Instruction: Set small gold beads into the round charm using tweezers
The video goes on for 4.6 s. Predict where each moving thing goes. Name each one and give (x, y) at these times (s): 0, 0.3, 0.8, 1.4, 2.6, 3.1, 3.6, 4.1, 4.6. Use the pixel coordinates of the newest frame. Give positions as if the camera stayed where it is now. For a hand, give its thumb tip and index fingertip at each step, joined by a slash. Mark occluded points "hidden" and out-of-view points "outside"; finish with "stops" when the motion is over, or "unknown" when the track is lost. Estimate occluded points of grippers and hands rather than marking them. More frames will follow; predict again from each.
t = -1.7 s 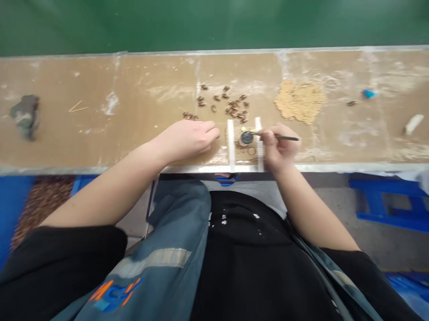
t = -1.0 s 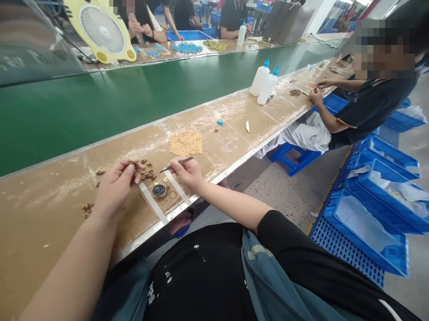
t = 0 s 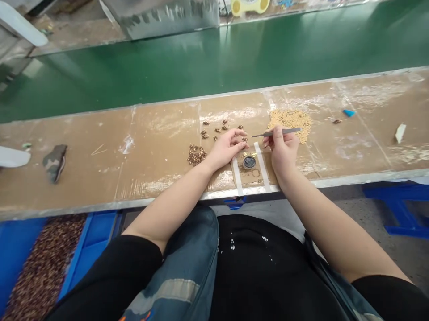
metal tweezers: (276, 133) (275, 132) (272, 133) (272, 133) (276, 133) (294, 130) (329, 141) (314, 144) (308, 133)
small brown and gold charm: (245, 139) (246, 140) (246, 140) (246, 140) (244, 139) (243, 136) (247, 127) (249, 133) (247, 130)
left hand: (245, 144)/(246, 138) (245, 145)/(248, 136) (246, 147)/(248, 138) (248, 146)/(248, 139) (243, 144)/(245, 139) (243, 141)/(244, 133) (248, 130)/(250, 128) (250, 137)/(253, 134) (247, 134)/(252, 129)
right hand: (276, 124)/(265, 135) (275, 125)/(264, 135) (271, 126)/(262, 135) (271, 126)/(262, 136) (275, 123)/(265, 134) (302, 120)/(282, 128) (319, 133)/(312, 139) (303, 139)/(300, 142) (303, 128)/(298, 139)

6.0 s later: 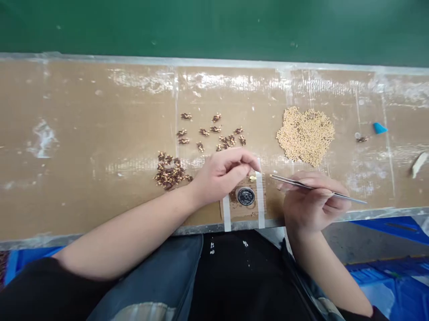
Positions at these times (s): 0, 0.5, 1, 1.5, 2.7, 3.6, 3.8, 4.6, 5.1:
metal tweezers: (316, 189) (300, 175) (300, 169) (305, 171) (325, 165) (308, 162) (306, 158) (300, 155) (299, 148)
left hand: (249, 166)/(256, 174) (258, 155)/(250, 171) (260, 157)/(248, 172) (248, 145)/(250, 158) (252, 145)/(254, 151) (263, 149)/(246, 162) (262, 149)/(247, 162) (268, 157)/(242, 171) (268, 152)/(253, 164)
right hand: (316, 189)/(299, 181) (297, 177)/(282, 168) (301, 165)/(280, 165) (308, 168)/(287, 166) (318, 160)/(306, 162) (307, 160)/(284, 156) (309, 157)/(281, 151) (305, 154)/(275, 152) (304, 144)/(277, 147)

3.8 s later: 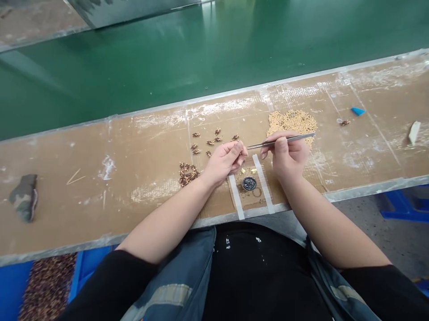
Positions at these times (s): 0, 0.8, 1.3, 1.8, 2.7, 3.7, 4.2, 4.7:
metal tweezers: (281, 141) (275, 139) (275, 136) (276, 141) (277, 144) (283, 171) (280, 176) (292, 150)
small brown and gold charm: hidden hidden hidden hidden (245, 151) (248, 145) (248, 142) (256, 153)
left hand: (246, 140)/(243, 156) (252, 145)/(242, 164) (254, 143)/(249, 157) (249, 139)/(248, 155) (247, 139)/(250, 155) (251, 148)/(255, 143) (251, 147)/(250, 142) (254, 156)/(259, 156)
right hand: (278, 138)/(265, 142) (274, 136)/(262, 144) (273, 131)/(263, 140) (270, 139)/(261, 143) (269, 142)/(262, 147) (276, 165)/(270, 175) (270, 174)/(266, 179) (295, 145)/(281, 154)

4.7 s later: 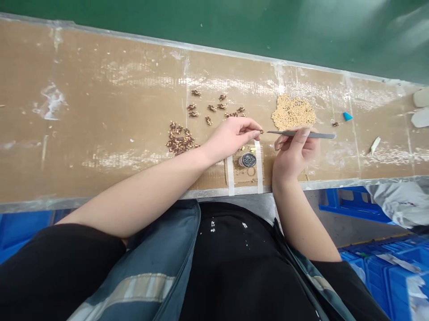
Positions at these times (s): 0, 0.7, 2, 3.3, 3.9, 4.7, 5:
metal tweezers: (301, 134) (297, 134) (292, 154) (326, 144) (327, 144) (329, 144) (332, 159)
small brown and gold charm: (261, 131) (262, 132) (257, 125) (223, 99) stops
left hand: (257, 135)/(262, 136) (258, 135)/(261, 137) (255, 129)/(259, 120) (227, 107)/(222, 108) (177, 120)/(176, 122) (179, 131)/(174, 133) (183, 146)/(183, 147)
right hand: (308, 128)/(287, 136) (308, 124)/(286, 138) (284, 148)/(278, 156) (314, 142)/(307, 142) (314, 140)/(309, 142) (314, 140)/(309, 142) (307, 150)/(305, 153)

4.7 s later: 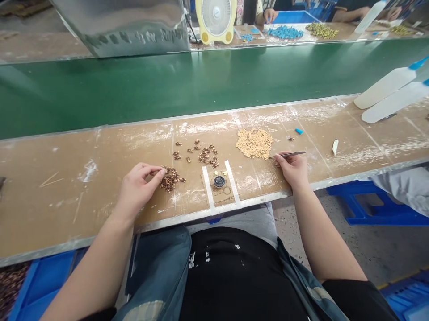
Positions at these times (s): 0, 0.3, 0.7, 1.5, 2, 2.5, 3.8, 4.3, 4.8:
metal tweezers: (288, 155) (288, 167) (254, 182) (242, 176) (239, 180) (239, 179) (236, 162) stops
small brown and gold charm: hidden hidden (184, 181) (207, 155) (213, 159) (217, 162) stops
left hand: (164, 172)/(163, 174) (169, 181)/(170, 182) (181, 185)/(182, 182) (206, 157)/(209, 158) (212, 157)/(219, 153) (217, 163)/(218, 163) (217, 165)/(212, 162) stops
right hand: (274, 155)/(275, 157) (267, 164)/(269, 167) (237, 186)/(236, 186) (228, 175)/(231, 180) (226, 178)/(225, 184) (227, 175)/(227, 182) (229, 160)/(228, 165) stops

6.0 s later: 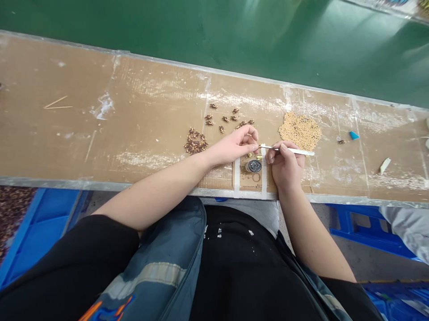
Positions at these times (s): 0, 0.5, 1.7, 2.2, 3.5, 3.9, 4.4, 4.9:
metal tweezers: (287, 150) (285, 149) (278, 158) (277, 160) (285, 155) (284, 159) (288, 157) (302, 156)
small brown and gold charm: (259, 146) (259, 147) (259, 143) (258, 145) (235, 121) (197, 107) stops
left hand: (258, 147)/(255, 142) (258, 148)/(264, 149) (255, 145)/(260, 145) (254, 147)/(260, 147) (234, 124)/(234, 123) (198, 113)/(195, 112) (192, 130)/(192, 129) (199, 134)/(197, 134)
right hand: (279, 145)/(274, 149) (278, 145)/(273, 149) (270, 154)/(260, 144) (269, 156)/(258, 148) (276, 151)/(270, 149) (274, 155)/(269, 157) (274, 154)/(271, 150) (293, 152)/(283, 150)

